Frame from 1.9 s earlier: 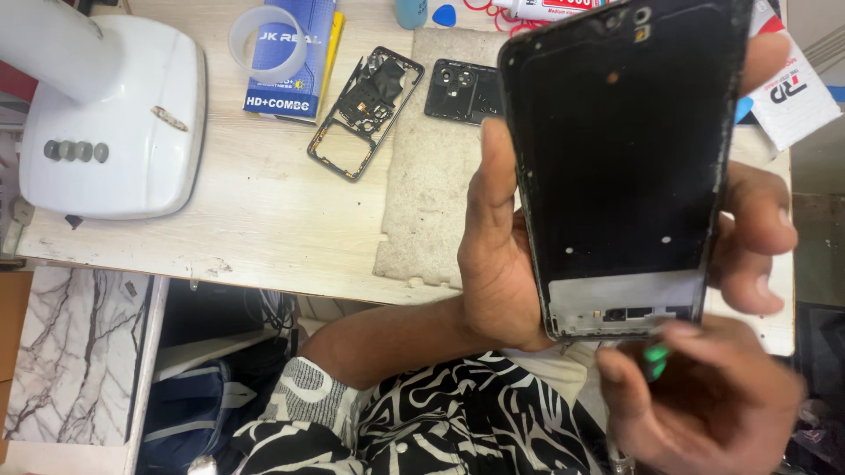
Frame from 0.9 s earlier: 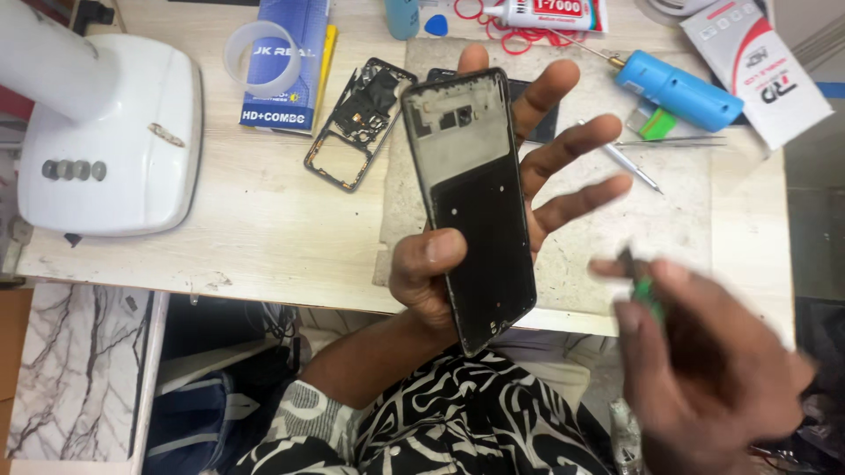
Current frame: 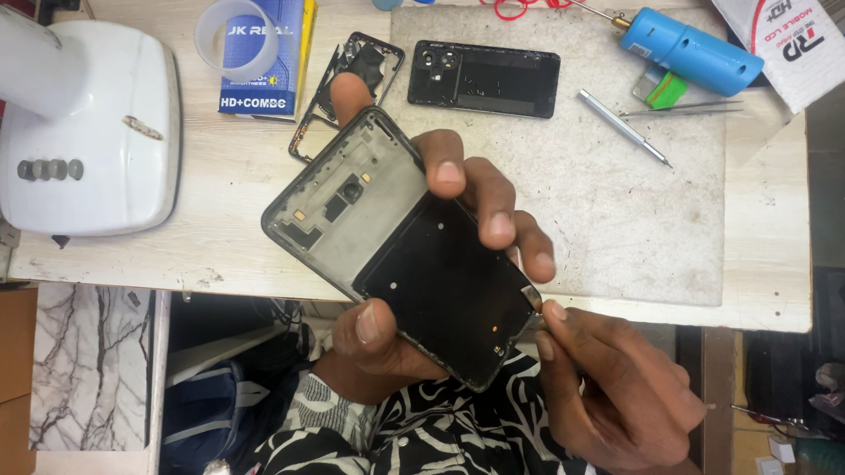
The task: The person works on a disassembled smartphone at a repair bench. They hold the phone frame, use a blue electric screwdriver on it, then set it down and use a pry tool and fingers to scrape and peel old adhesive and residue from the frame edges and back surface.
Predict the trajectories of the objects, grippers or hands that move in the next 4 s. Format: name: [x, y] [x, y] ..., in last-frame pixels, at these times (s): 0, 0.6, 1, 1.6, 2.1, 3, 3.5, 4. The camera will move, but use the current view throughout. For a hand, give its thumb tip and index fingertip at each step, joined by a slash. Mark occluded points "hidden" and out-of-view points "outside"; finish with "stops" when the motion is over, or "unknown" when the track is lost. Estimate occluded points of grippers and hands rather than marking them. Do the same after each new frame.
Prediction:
black and silver phone frame: [403, 248] [400, 247] [400, 236] [420, 233] [437, 248] [432, 263] [431, 262] [441, 275]
green-handled scraper tool: [544, 321] [551, 326] [549, 322] [527, 282] [522, 268] [556, 316] [552, 313] [548, 311]
left hand: [385, 311]/[354, 105] [397, 325]/[358, 100] [386, 296]/[365, 108] [408, 286]/[407, 95] [434, 299]/[429, 112] [422, 322]/[416, 112] [417, 318]/[412, 106] [426, 330]/[441, 131]
right hand: [541, 324]/[553, 307] [540, 324]/[549, 307] [534, 315]/[546, 298] [524, 298]/[532, 281] [525, 289]/[536, 263] [548, 318]/[560, 297] [558, 323]/[567, 298] [558, 320]/[563, 298]

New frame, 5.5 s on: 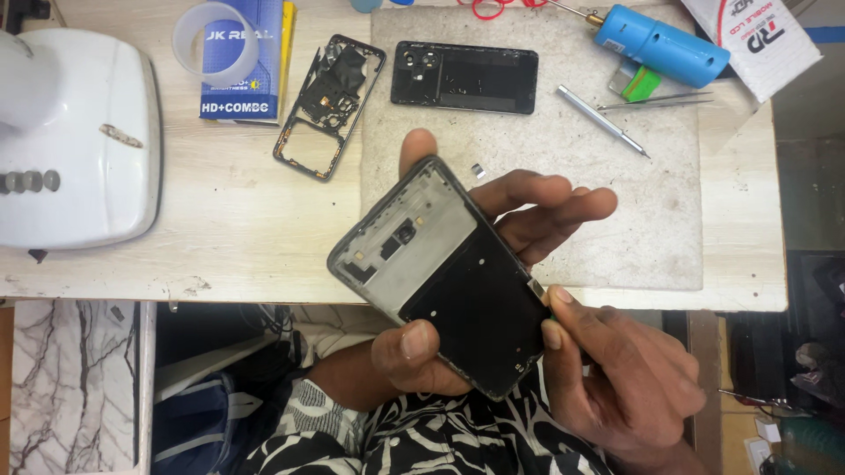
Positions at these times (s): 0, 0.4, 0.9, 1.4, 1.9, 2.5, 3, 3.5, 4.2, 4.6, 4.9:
black and silver phone frame: [442, 276] [443, 279] [463, 290] [452, 288] [442, 293] [435, 289] [437, 282] [468, 296] [505, 267] [494, 231] [491, 234]
green-handled scraper tool: [545, 301] [542, 299] [540, 291] [542, 302] [581, 330] [556, 315] [553, 309] [552, 298] [661, 296] [619, 252] [577, 235]
left hand: [431, 324]/[427, 134] [442, 334]/[427, 135] [466, 349]/[454, 158] [448, 352]/[432, 163] [419, 344]/[407, 157] [429, 345]/[405, 147] [437, 338]/[405, 149] [467, 341]/[451, 167] [399, 256]/[521, 162] [373, 211]/[502, 159] [376, 208]/[503, 158]
right hand: [555, 308]/[566, 285] [552, 308]/[558, 286] [555, 304]/[560, 283] [551, 308]/[559, 286] [572, 319]/[589, 292] [559, 321]/[575, 298] [556, 319]/[568, 295] [555, 308]/[569, 284] [598, 277]/[591, 276] [601, 256]/[618, 218] [586, 257]/[591, 212]

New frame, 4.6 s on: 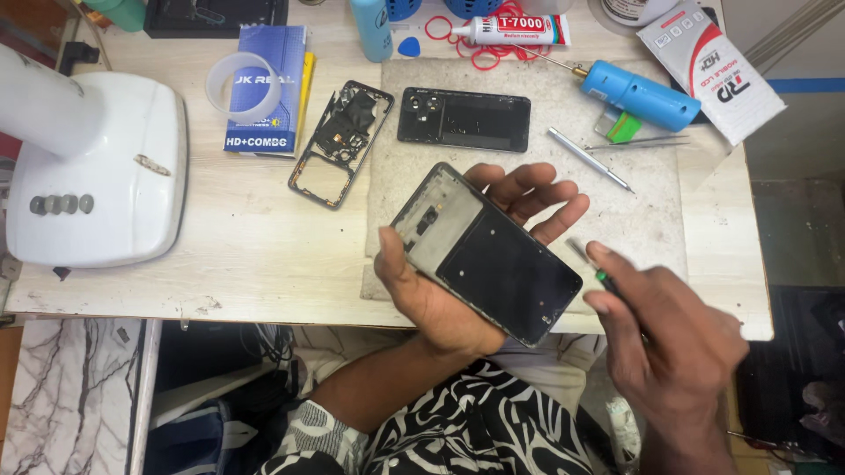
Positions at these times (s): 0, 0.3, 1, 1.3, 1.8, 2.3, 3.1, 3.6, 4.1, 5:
black and silver phone frame: [486, 255] [481, 257] [472, 274] [468, 276] [467, 284] [469, 283] [515, 217] stops
green-handled scraper tool: [602, 277] [564, 261] [542, 270] [538, 273] [534, 275] [579, 296] [558, 206] [551, 199] [536, 196] [548, 202]
left hand: [376, 235]/[492, 191] [379, 232]/[493, 190] [365, 256]/[486, 215] [364, 258]/[484, 217] [374, 280]/[493, 233] [359, 276]/[474, 223] [525, 265]/[516, 201] stops
right hand: [587, 281]/[600, 245] [574, 283]/[575, 240] [571, 300]/[559, 263] [571, 303]/[558, 269] [571, 309]/[554, 273] [569, 299]/[582, 265] [577, 235]/[560, 192] [580, 230]/[556, 191] [559, 226]/[539, 186] [572, 233]/[552, 193]

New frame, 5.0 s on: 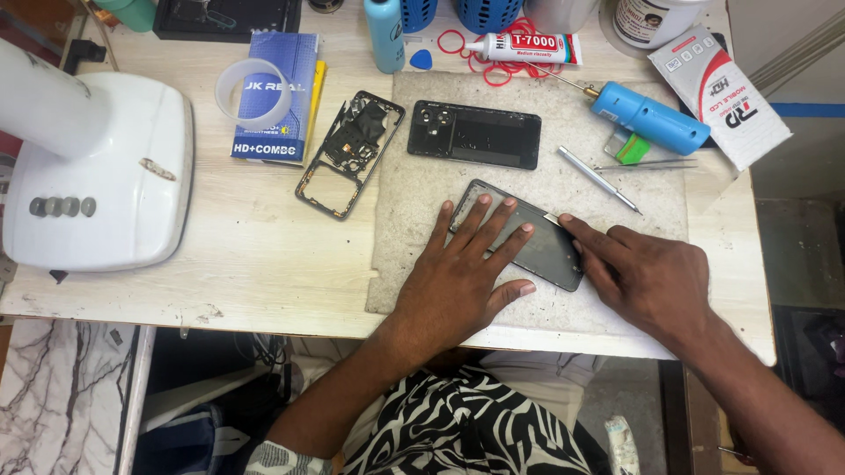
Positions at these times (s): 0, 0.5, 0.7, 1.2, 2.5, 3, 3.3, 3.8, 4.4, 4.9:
green-handled scraper tool: [560, 224] [552, 220] [544, 217] [544, 216] [550, 216] [547, 216] stops
right hand: [583, 256]/[565, 215] [572, 252]/[556, 214] [567, 249]/[550, 209] [567, 249]/[550, 208] [572, 249]/[555, 215] [572, 252]/[553, 216] [568, 245]/[547, 206] stops

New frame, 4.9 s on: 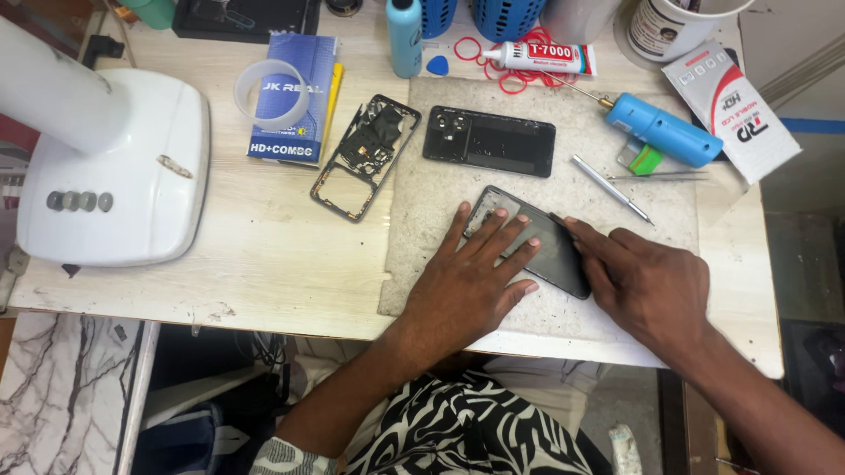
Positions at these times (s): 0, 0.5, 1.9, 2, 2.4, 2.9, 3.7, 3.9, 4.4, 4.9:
green-handled scraper tool: [561, 223] [541, 213] [541, 171] [564, 164] [553, 259] [494, 269] [494, 274] stops
left hand: [534, 292]/[533, 243] [529, 294]/[531, 244] [513, 282]/[524, 245] [492, 268]/[495, 215] [503, 277]/[515, 189] [486, 292]/[499, 209] [475, 282]/[492, 207] [473, 283]/[490, 208] [474, 288]/[489, 207] [481, 289]/[484, 212]
right hand: [586, 259]/[566, 218] [569, 245]/[547, 205] [559, 189]/[536, 154] [572, 178]/[554, 150] [575, 275]/[554, 248] [532, 301]/[504, 269] [531, 303]/[506, 274] [531, 306]/[506, 277] [516, 304]/[500, 278] [522, 309]/[508, 280]

